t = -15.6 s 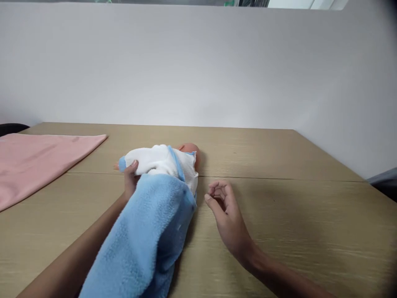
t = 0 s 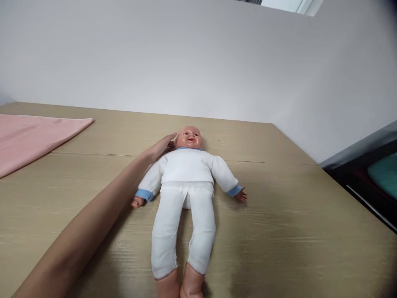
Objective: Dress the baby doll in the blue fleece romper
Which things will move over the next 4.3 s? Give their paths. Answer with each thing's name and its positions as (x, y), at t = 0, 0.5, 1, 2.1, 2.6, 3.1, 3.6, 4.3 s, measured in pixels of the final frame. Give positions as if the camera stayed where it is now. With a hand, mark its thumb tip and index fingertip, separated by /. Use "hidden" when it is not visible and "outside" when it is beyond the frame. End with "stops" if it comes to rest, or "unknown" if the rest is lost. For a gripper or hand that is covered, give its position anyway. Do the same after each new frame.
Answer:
left hand: (178, 132)/(181, 142) outside outside unknown

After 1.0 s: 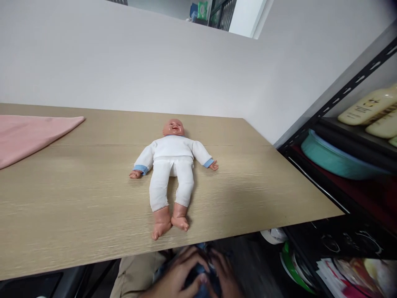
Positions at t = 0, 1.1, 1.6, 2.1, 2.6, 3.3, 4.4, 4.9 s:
blue fleece romper: (202, 269) (191, 240) (180, 234) (165, 246) (168, 233) (177, 229) (177, 198) (182, 205)
left hand: (205, 284)/(212, 273) (190, 234)/(191, 215) (157, 254)/(175, 230) (132, 297)/(159, 274) (160, 241)/(167, 215) (154, 229)/(162, 216) (154, 198)/(156, 187) (150, 178)/(146, 182)

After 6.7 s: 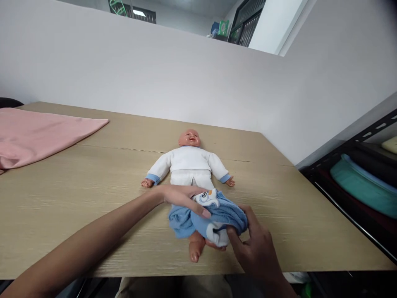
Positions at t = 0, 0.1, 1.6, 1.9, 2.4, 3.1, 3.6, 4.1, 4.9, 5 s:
blue fleece romper: (208, 217) (211, 219) (204, 223) (201, 219) (199, 217) (194, 197) (194, 188) (198, 182) (193, 181) (193, 184)
left hand: (212, 225)/(221, 215) (219, 236)/(224, 223) (203, 227)/(209, 214) (211, 231)/(203, 216) (183, 222)/(180, 207) (179, 174)/(174, 177) (176, 169)/(177, 171) (179, 166)/(181, 164) (179, 158)/(176, 162) (177, 159)/(172, 165)
right hand: (228, 224)/(226, 215) (228, 222)/(223, 218) (223, 230)/(227, 211) (225, 223)/(221, 214) (224, 196)/(220, 198) (206, 175)/(207, 176) (211, 171)/(213, 177) (216, 167)/(207, 164) (205, 158)/(203, 158) (204, 159)/(205, 160)

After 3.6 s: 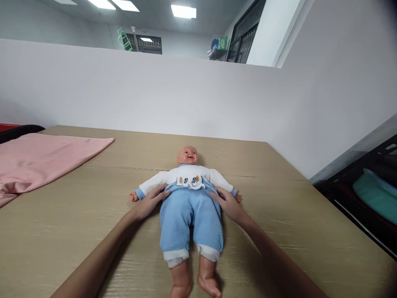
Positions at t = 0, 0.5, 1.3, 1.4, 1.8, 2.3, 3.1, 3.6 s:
blue fleece romper: (191, 211) (195, 204) (189, 204) (190, 206) (188, 205) (185, 203) (184, 206) (186, 203)
left hand: (172, 191)/(174, 191) (174, 188)/(178, 184) (174, 179)/(172, 182) (172, 180)/(168, 185) (165, 176)/(166, 178) (163, 179)/(166, 179) (160, 170)/(160, 173) (164, 167)/(163, 167)
right hand: (208, 191)/(212, 197) (213, 187)/(206, 182) (201, 178)/(201, 177) (201, 178)/(203, 178) (185, 163)/(184, 161) (155, 177)/(150, 173) (166, 171)/(167, 174) (169, 167)/(172, 171)

